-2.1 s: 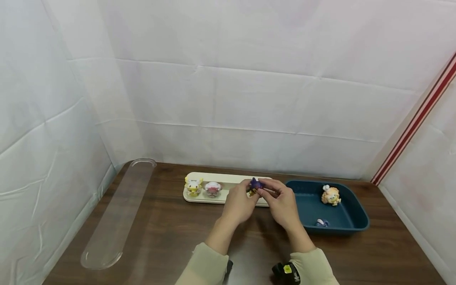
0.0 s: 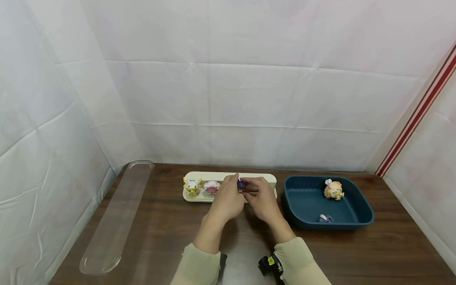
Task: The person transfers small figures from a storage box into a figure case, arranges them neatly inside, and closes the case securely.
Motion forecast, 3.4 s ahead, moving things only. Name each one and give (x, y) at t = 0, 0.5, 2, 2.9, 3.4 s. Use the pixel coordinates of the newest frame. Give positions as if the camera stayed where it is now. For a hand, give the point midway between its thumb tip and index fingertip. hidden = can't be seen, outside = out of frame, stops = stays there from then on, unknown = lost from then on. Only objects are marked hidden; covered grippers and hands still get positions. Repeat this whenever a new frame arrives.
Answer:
yellow figure with purple hat: (242, 186) (241, 187) (227, 183) (225, 183) hidden

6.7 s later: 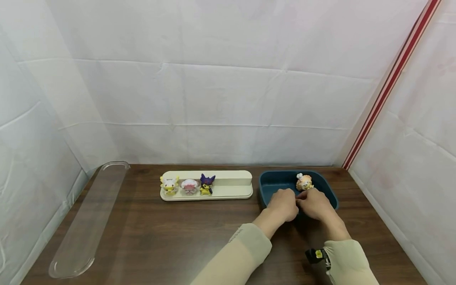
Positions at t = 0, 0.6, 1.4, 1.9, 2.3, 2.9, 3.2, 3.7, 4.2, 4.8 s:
small blue and white figure: hidden (293, 194) (289, 186) (285, 181) (282, 179) (273, 175) (268, 175) (261, 178) (253, 180) (243, 182)
left hand: (288, 204) (285, 192) (282, 183) (280, 178) (276, 175) (266, 173) (260, 173) (251, 175) (243, 178) (234, 179)
right hand: (288, 197) (288, 186) (287, 178) (281, 177) (278, 176) (269, 174) (265, 175) (258, 175) (251, 179) (241, 181)

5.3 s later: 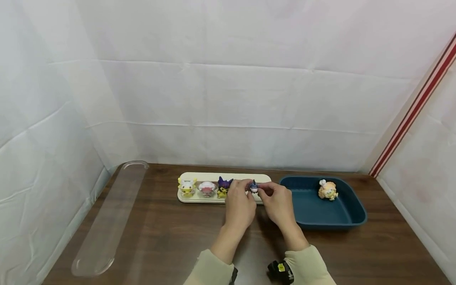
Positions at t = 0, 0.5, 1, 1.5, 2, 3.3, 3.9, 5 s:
right hand: (251, 185) (248, 186) (245, 191) (241, 192) (239, 195) (239, 190) (243, 188) (245, 187)

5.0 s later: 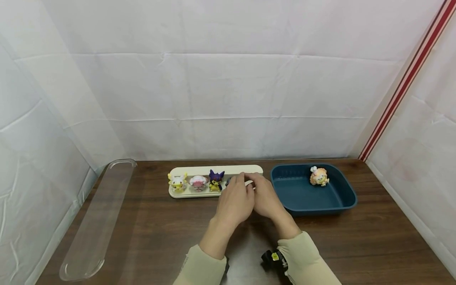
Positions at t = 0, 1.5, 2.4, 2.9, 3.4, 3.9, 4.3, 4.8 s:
left hand: (242, 177) (243, 176) (249, 176) (260, 176) (274, 175) (286, 173) (297, 171) (299, 171)
right hand: (237, 179) (238, 179) (243, 179) (254, 179) (271, 177) (288, 172) (309, 166) (311, 167)

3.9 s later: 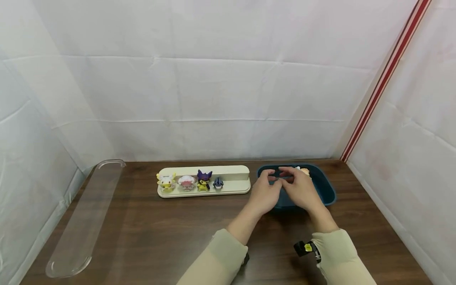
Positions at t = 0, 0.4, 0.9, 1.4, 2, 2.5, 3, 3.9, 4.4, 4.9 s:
orange figure with white chef hat: (304, 172) (304, 172) (299, 176) (299, 176) (300, 174) (296, 169) (293, 164) (286, 162) (283, 163) (272, 165)
left hand: (271, 172) (281, 170) (284, 171) (286, 171) (286, 169) (282, 163) (279, 160) (273, 159) (270, 159) (261, 161)
right hand: (272, 172) (293, 165) (295, 167) (293, 170) (293, 168) (292, 163) (289, 159) (283, 157) (279, 158) (269, 161)

